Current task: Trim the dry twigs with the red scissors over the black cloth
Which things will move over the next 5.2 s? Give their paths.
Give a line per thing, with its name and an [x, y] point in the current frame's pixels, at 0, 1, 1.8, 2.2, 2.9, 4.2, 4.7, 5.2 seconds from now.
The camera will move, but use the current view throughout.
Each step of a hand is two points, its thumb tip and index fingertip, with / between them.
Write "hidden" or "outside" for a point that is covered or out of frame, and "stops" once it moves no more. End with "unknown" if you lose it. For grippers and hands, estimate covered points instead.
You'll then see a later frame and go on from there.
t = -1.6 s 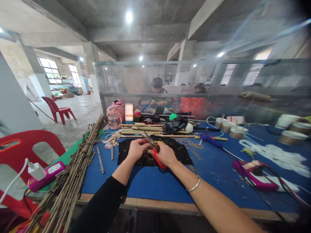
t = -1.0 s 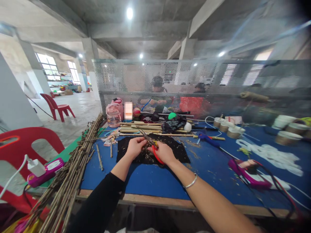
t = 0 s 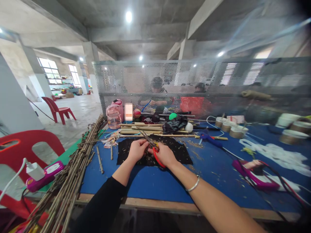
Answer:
left hand: [149, 143]/[151, 144] [149, 143]/[152, 145] [149, 144]/[151, 142] [150, 145]/[151, 141] [151, 144]/[152, 144] [145, 137]/[148, 140] [151, 141]/[154, 145] [151, 141]/[153, 144]

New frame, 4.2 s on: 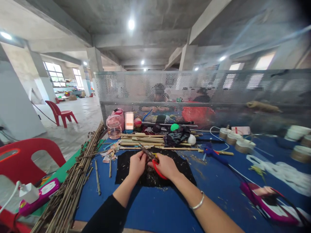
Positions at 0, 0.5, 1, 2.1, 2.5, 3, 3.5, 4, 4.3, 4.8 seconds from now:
red and yellow scissors: [154, 159] [157, 161] [157, 163] stops
small bunch of dry twigs: [146, 155] [150, 156] [150, 158] [150, 158] [150, 158] [150, 159] [151, 159] [150, 160] [150, 161] [149, 159]
left hand: [146, 153]/[148, 156] [151, 160]/[155, 164] [151, 159]/[153, 162] [151, 160]/[153, 165] [150, 159]/[153, 159] [151, 161]/[153, 164] [152, 161]/[153, 164] [152, 162]/[154, 167] [151, 161]/[153, 164] [152, 160]/[155, 163]
right hand: [150, 162]/[156, 161] [153, 169]/[158, 165] [152, 172]/[157, 164] [153, 168]/[159, 166] [154, 168]/[160, 170] [153, 170]/[159, 165] [154, 169]/[160, 169] [154, 168]/[160, 170] [153, 173]/[159, 167] [152, 171]/[158, 167]

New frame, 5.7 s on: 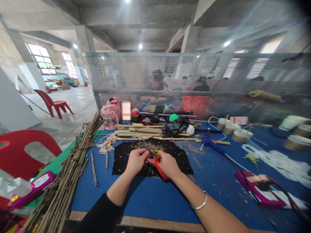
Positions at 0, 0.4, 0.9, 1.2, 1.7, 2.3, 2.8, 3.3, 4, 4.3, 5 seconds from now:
left hand: [150, 152]/[151, 156] [149, 153]/[149, 153] [149, 149]/[148, 149] [152, 151]/[151, 151] [150, 150]/[150, 150] [150, 150]/[149, 152] [149, 151]/[147, 150] [151, 152]/[150, 151] [148, 151]/[149, 149] [149, 152]/[150, 154] [148, 151]/[150, 152]

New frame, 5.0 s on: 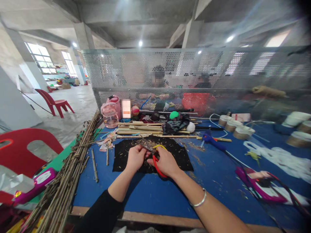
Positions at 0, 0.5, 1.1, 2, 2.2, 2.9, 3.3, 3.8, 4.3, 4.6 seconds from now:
left hand: [148, 148]/[150, 149] [146, 146]/[149, 149] [146, 146]/[147, 153] [148, 145]/[148, 150] [149, 144]/[149, 149] [145, 143]/[146, 147] stops
right hand: [150, 160]/[156, 154] [150, 157]/[156, 158] [150, 157]/[157, 157] [150, 161]/[154, 155] [150, 160]/[154, 156] [151, 157]/[157, 157] [152, 161]/[155, 156] [151, 160]/[156, 159] [149, 160]/[156, 161] [148, 159]/[155, 158]

